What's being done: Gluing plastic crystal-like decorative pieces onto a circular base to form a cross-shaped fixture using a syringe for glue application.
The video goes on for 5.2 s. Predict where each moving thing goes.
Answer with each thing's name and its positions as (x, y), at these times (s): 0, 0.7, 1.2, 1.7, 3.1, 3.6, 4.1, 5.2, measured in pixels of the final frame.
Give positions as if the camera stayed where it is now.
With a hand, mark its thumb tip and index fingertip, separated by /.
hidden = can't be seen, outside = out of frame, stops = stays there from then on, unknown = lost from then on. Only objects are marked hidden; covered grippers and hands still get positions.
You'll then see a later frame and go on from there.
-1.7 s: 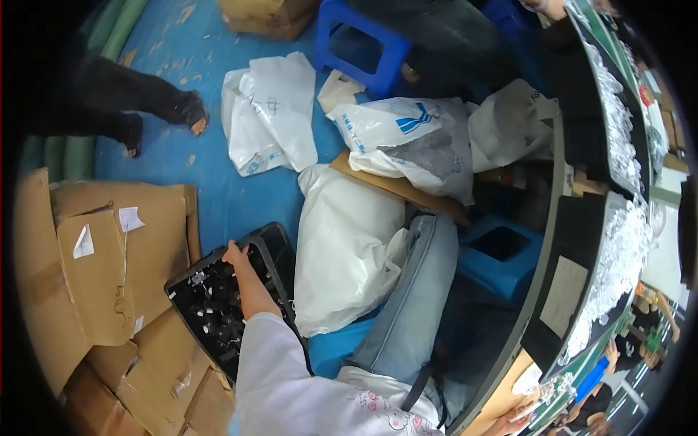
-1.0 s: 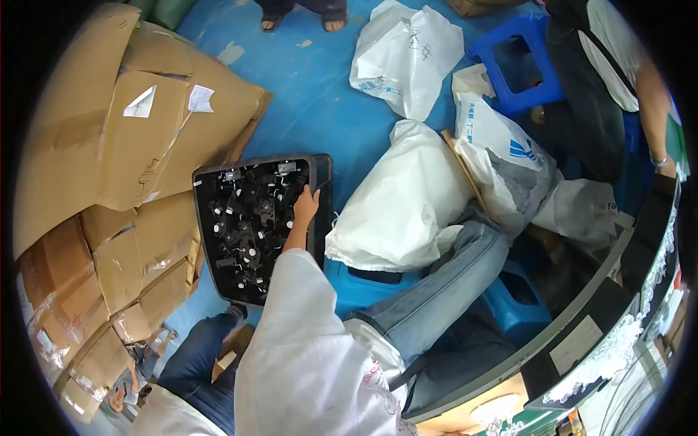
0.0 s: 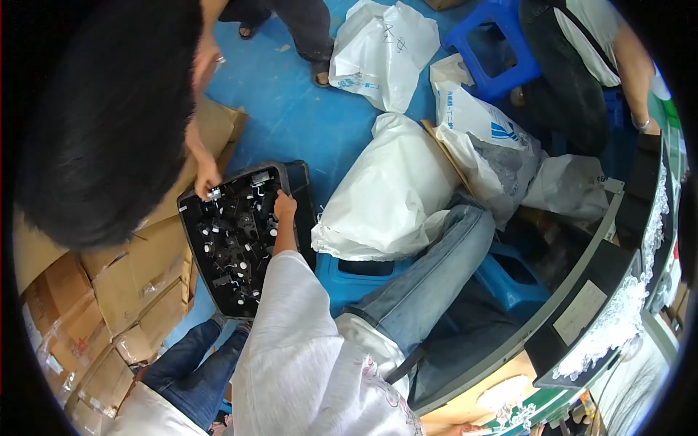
black tray of small dark parts: (234, 242) (238, 223) (244, 192) hidden hidden hidden hidden hidden
glue syringe with yellow tip: hidden (468, 432) (481, 422) (483, 425) (476, 428) stops
crystal cross on round white base: (508, 401) (508, 401) (508, 401) (508, 401) (515, 387) (517, 395) (517, 397) (530, 409)
left hand: (290, 195)/(279, 192) (301, 221)/(295, 218) (292, 217)/(291, 211) (510, 406)/(529, 411) (534, 388)/(544, 380) (544, 394)/(547, 387) (547, 394)/(551, 388) (532, 405)/(550, 414)
right hand: (519, 416)/(525, 406) (473, 435)/(478, 425) (478, 427)/(485, 419) (476, 425)/(482, 420) (461, 424)/(465, 419) stops

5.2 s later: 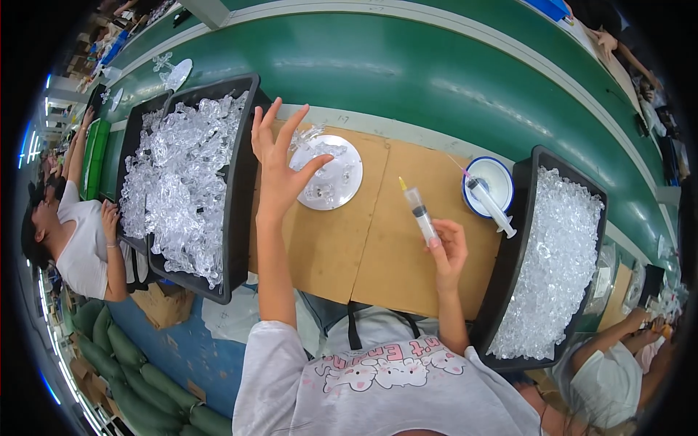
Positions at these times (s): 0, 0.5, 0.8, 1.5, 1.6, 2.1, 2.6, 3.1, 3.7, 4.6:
glue syringe with yellow tip: (420, 215) (421, 215) (421, 216) (433, 220) stops
crystal cross on round white base: (325, 169) (327, 168) (327, 168) (335, 141) (334, 105) (592, 165) stops
crystal cross on round white base: (174, 73) (174, 73) (174, 73) (174, 73) (174, 73) (174, 73) (215, 14) (272, 247) (271, 241) (271, 232)
clear plastic figurine: hidden hidden hidden hidden hidden hidden hidden hidden (239, 122) (299, 257)
left hand: (330, 157)/(313, 111) (332, 157)/(325, 149) (334, 159)/(326, 150) (323, 122)/(317, 115) (325, 81)/(318, 75) (258, 23)/(245, 8) outside (297, 203)/(299, 189) (291, 258)/(283, 247) (286, 250)/(298, 216)
right hand: (431, 238)/(437, 221) (433, 238)/(437, 221) (432, 238)/(437, 221) (431, 237)/(447, 219) (432, 240)/(450, 219) (447, 278)/(460, 262) (458, 263)/(472, 248) (382, 170)/(385, 155) (249, 128)/(248, 122) (323, 283)/(318, 265)

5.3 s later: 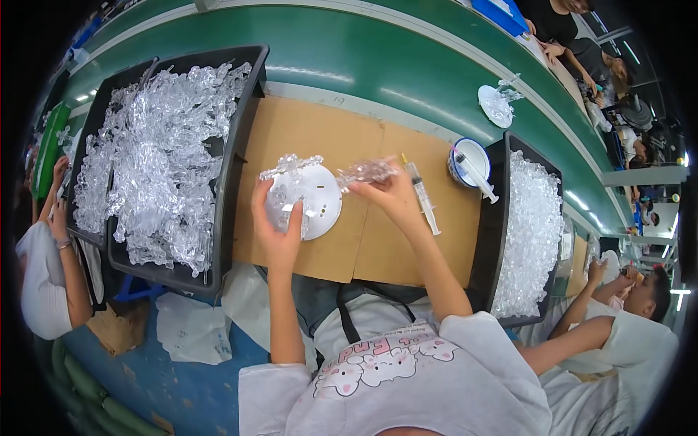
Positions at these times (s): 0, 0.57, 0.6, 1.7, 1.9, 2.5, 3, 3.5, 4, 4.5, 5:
crystal cross on round white base: (302, 196) (309, 189) (309, 190) (302, 191) (320, 187) (323, 203) (324, 205) (321, 208) (319, 208) (315, 209) (314, 203)
clear plastic figurine: (366, 172) (343, 164) (343, 165) (336, 174) (367, 157) (361, 171) (364, 173) (359, 177) (351, 188) (334, 195) (335, 195)
left hand: (296, 204)/(272, 181) (299, 189)/(280, 167) (299, 189)/(281, 167) (297, 166)/(295, 155) (321, 155)/(318, 152) (334, 163)/(325, 160) (333, 163)/(325, 157) (333, 169)/(326, 165) (329, 180)/(326, 172) (324, 197)/(322, 177) (322, 194)/(320, 178)
right hand: (353, 186)/(358, 166) (335, 176)/(335, 164) (333, 178)/(334, 165) (326, 183)/(327, 168) (360, 162)/(355, 160) (351, 182)/(349, 175) (356, 178)/(352, 178) (348, 191)/(351, 178) (339, 197)/(346, 178) (331, 203)/(338, 187) (352, 217)/(362, 190)

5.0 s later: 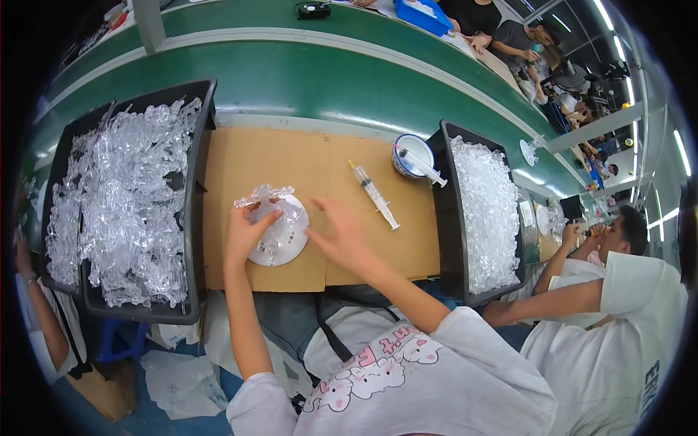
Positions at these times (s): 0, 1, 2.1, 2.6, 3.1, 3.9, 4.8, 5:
glue syringe with yellow tip: (375, 196) (400, 234) (344, 232) (343, 231) (382, 212) (385, 217) stops
crystal cross on round white base: (274, 225) (282, 220) (290, 212) stops
small clear crystal piece: hidden hidden hidden hidden hidden (496, 211) (369, 232) (332, 217)
left hand: (279, 215)/(275, 200) (280, 209)/(271, 198) (291, 201)/(283, 190) (288, 202)/(280, 190) (276, 204)/(269, 193) (278, 201)/(273, 190) stops
right hand: (312, 230)/(317, 203) (423, 246)/(412, 237) (360, 252)/(357, 251) (360, 251)/(357, 249) (388, 245)/(387, 222) (487, 213)/(494, 203) (371, 244)/(370, 231) (331, 218)/(332, 217)

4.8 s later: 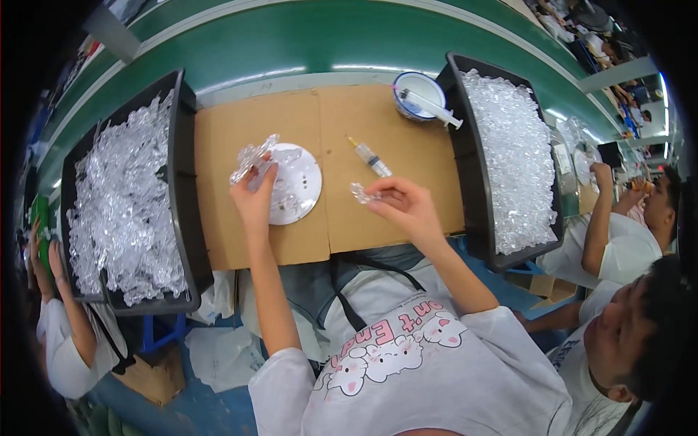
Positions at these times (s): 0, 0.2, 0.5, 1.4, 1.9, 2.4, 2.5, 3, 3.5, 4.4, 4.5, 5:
glue syringe with yellow tip: (377, 166) (377, 166) (377, 166) (382, 172) (354, 207) (350, 205) (351, 206) (352, 206) (352, 212) (349, 210) (348, 209) (370, 197)
crystal cross on round white base: (281, 180) (284, 183) (283, 184) (268, 202) stops
small clear crystal piece: (361, 193) (321, 181) (302, 183) (294, 199) stops
left hand: (273, 167)/(266, 157) (275, 168)/(268, 159) (277, 169)/(270, 159) (255, 199)/(216, 172) (171, 250)/(173, 196) (251, 200)/(226, 179) (253, 200)/(231, 181) (275, 221)/(248, 208) (296, 219)/(294, 209) (290, 216)/(293, 213) (290, 216)/(292, 213) (285, 219)/(288, 211)
right hand: (372, 205)/(371, 190) (326, 181)/(330, 178) (307, 179)/(320, 174) (390, 200)/(388, 178) (374, 226)/(366, 217) (372, 224)/(362, 215) (372, 224)/(363, 215) (374, 228)/(364, 219) (374, 235)/(365, 226) (371, 233)/(362, 224) (371, 233)/(362, 224) (394, 222)/(384, 213)

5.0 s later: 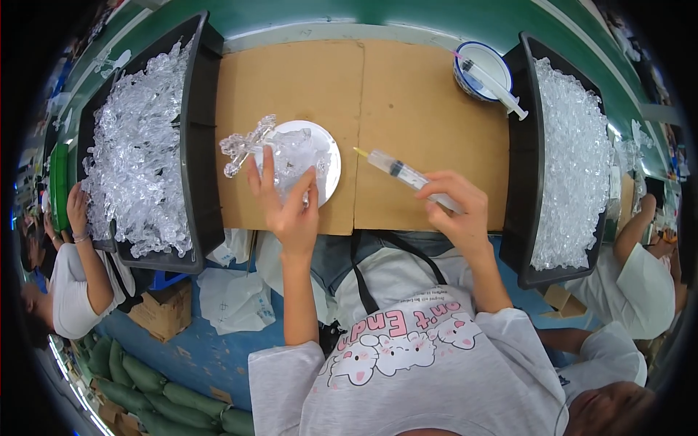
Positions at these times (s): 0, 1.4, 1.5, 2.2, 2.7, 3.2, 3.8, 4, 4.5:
glue syringe with yellow tip: (411, 178) (426, 160) (416, 161) (404, 159) (402, 182) (392, 189) (430, 167) (434, 172) (438, 171)
crystal cross on round white base: (292, 161) (302, 146) (302, 146) (305, 146) (304, 174) (300, 184) (303, 181) (310, 101) outside
small clear crystal piece: (322, 160) (333, 150) (333, 150) hidden hidden hidden hidden hidden hidden
left hand: (311, 180)/(314, 173) (309, 178)/(291, 163) (289, 167)/(244, 151) (311, 138)/(309, 126) (303, 196)/(309, 176) (302, 216)/(308, 195) (281, 170)/(276, 151) (294, 72)/(290, 68) outside
right hand: (433, 207)/(423, 194) (445, 183)/(439, 166) (436, 187)/(429, 169) (428, 180)/(421, 161) (423, 199)/(412, 183) (417, 204)/(403, 191) (445, 192)/(439, 175) (448, 192)/(445, 175) (449, 188)/(446, 172)

